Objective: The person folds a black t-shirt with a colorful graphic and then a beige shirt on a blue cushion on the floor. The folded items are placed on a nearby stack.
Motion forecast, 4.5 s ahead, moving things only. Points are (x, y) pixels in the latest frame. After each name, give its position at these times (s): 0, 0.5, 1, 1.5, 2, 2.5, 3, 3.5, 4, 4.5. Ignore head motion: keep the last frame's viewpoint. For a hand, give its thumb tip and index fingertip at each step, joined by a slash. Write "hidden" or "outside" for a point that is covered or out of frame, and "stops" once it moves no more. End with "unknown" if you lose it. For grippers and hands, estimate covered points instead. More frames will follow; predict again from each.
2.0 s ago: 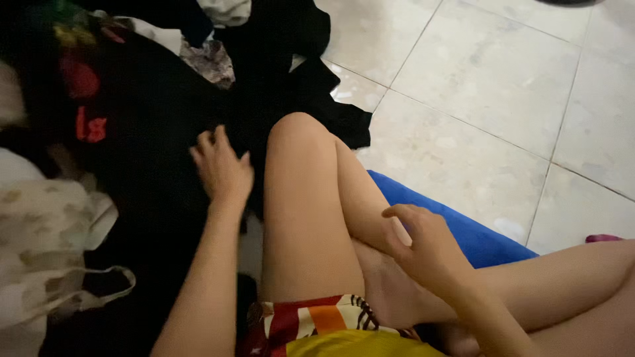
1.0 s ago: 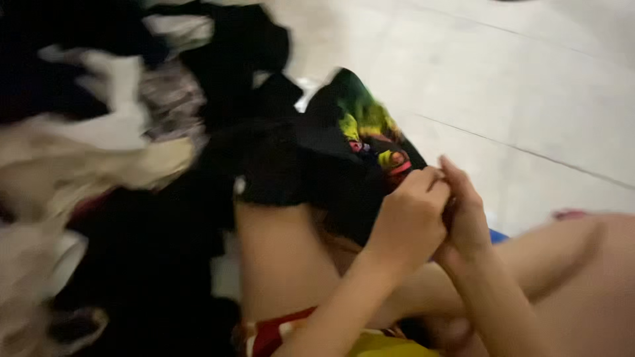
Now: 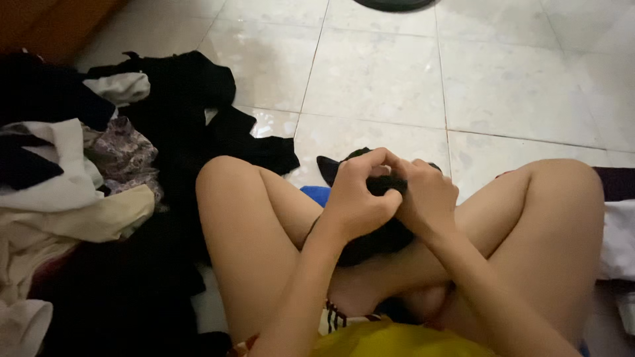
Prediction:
black t-shirt with colorful bear graphic: (377, 213) (414, 171) (345, 187) (333, 171) (347, 173) (368, 93) (354, 225) (408, 171) (411, 197) (396, 139)
left hand: (392, 196)/(407, 178) (347, 143)/(353, 132) (219, 163)/(216, 161) (228, 233)/(200, 206) (250, 115)/(246, 109) (185, 87)/(188, 88) (337, 169)/(308, 167) (300, 126)/(278, 130) (326, 145)/(327, 150) (258, 78)/(260, 92)
right hand: (394, 192)/(391, 172) (488, 125)/(495, 115) (462, 203)/(459, 195) (453, 208)/(448, 175) (443, 203)/(437, 196) (598, 128)/(592, 122) (523, 176)/(510, 156) (592, 149)/(566, 120) (596, 163)/(515, 149) (534, 105)/(528, 118)

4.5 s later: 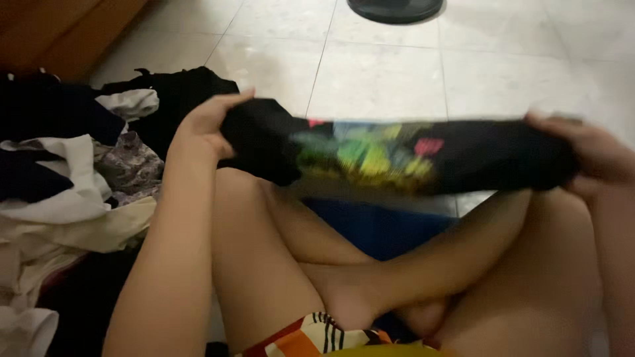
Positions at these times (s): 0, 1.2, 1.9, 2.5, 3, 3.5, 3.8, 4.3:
black t-shirt with colorful bear graphic: (392, 154) (362, 145) (379, 125) (384, 94) (373, 144) (376, 140) stops
left hand: (257, 96)/(259, 110) (274, 148)/(268, 154) (221, 92)/(227, 89) (266, 85)/(256, 84) (289, 132)/(262, 134) (262, 128)/(257, 134) (276, 121)/(268, 120) (322, 145)/(339, 119)
right hand: (531, 119)/(525, 133) (457, 175)/(461, 179) (549, 126)/(553, 116) (535, 111)/(534, 108) (452, 147)/(488, 146) (498, 156)/(497, 147) (491, 149)/(500, 150) (419, 146)/(417, 128)

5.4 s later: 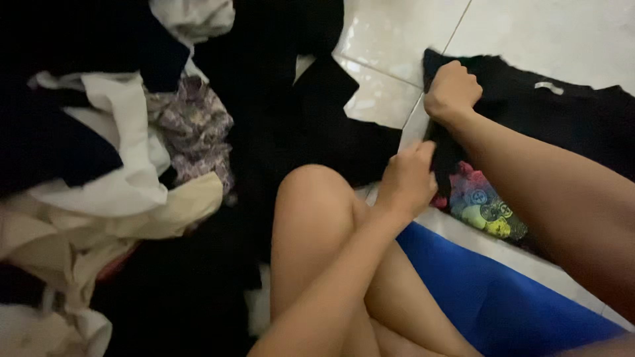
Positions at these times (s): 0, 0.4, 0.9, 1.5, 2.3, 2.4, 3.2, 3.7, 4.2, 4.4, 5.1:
black t-shirt with colorful bear graphic: (531, 144) (517, 148) (563, 161) (553, 167) (556, 166) (549, 166) (554, 181) (550, 178) (559, 172) (550, 164) (530, 189)
left hand: (429, 176)/(432, 162) (453, 189)/(468, 162) (598, 264)/(626, 248) (470, 205)/(444, 184) (463, 219)/(446, 214) (470, 216)/(446, 211) (456, 239)/(444, 219) (462, 221)/(450, 226) (496, 130)/(485, 137) (495, 144)/(464, 150) (501, 169)/(466, 152)
right hand: (437, 99)/(448, 84) (490, 37)/(493, 57) outside (632, 103)/outside outside outside (584, 260)/(600, 270) (600, 260)/(634, 240) outside (606, 153)/(621, 159) (568, 197)/(573, 200)

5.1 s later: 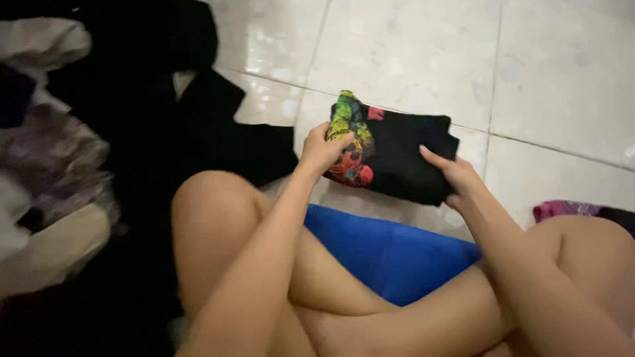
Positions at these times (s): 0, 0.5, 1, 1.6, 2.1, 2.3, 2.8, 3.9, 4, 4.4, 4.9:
black t-shirt with colorful bear graphic: (390, 152) (273, 231) (235, 321) (245, 296) (242, 310) (246, 298) (215, 354) (244, 333) (248, 335) (261, 314) (230, 353)
left hand: (363, 140)/(341, 133) (200, 227)/(194, 196) (181, 341)/(163, 320) (130, 284)/(134, 281) (162, 304)/(158, 301) (159, 296)/(165, 304) (107, 346)/(106, 310) (148, 340)/(149, 304) (160, 328)/(150, 292) (173, 284)/(159, 276) (195, 307)/(194, 283)
right hand: (413, 151)/(423, 153) (327, 236)/(332, 229) (280, 307)/(302, 280) (299, 217)/(300, 212) (311, 252)/(311, 234) (291, 230)/(315, 214) (278, 271)/(284, 235) (298, 275)/(311, 258) (304, 280)/(316, 261) (314, 284)/(325, 293) (249, 308)/(278, 283)

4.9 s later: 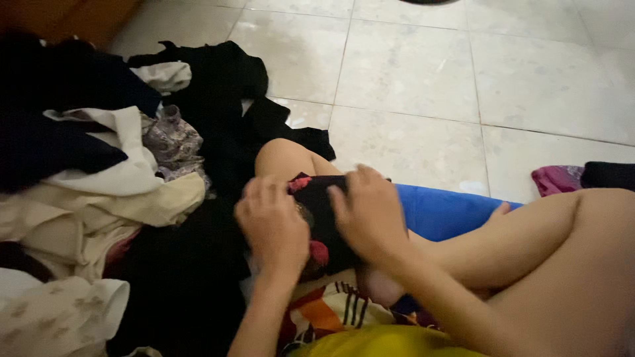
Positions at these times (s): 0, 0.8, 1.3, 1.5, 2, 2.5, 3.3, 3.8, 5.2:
left hand: (290, 201)/(288, 186) (303, 214)/(293, 183) (305, 211)/(293, 183) (306, 210)/(294, 184) (308, 209)/(296, 184) (301, 182)/(293, 186) (300, 179)/(296, 187) (300, 178)/(292, 188) (296, 178)/(276, 182)
right hand: (331, 190)/(346, 184) (294, 216)/(306, 183) (323, 197)/(337, 180) (326, 197)/(337, 180) (333, 192)/(339, 181) (314, 181)/(321, 180) (309, 185)/(308, 185) (309, 183)/(320, 186) (329, 180)/(334, 181)

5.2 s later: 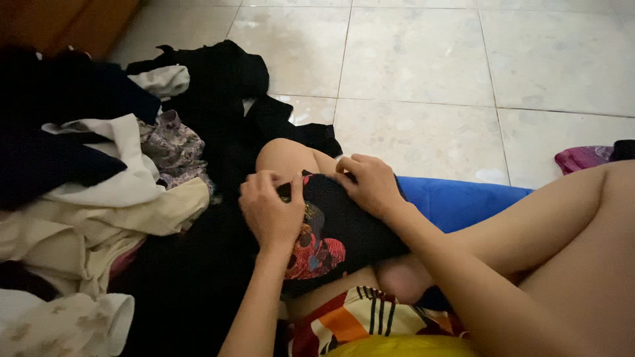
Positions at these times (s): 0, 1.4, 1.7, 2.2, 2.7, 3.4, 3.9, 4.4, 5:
black t-shirt with colorful bear graphic: (332, 228) (343, 223) (343, 213) (437, 170) outside outside outside stops
left hand: (299, 178)/(278, 183) (301, 228)/(291, 235) (302, 227)/(286, 227) (392, 170)/(352, 148) outside outside outside outside (254, 182)/(253, 177)
right hand: (335, 177)/(340, 178) (395, 216)/(412, 251) (393, 209)/(393, 211) (471, 155)/(476, 158) outside outside outside outside (382, 153)/(377, 152)

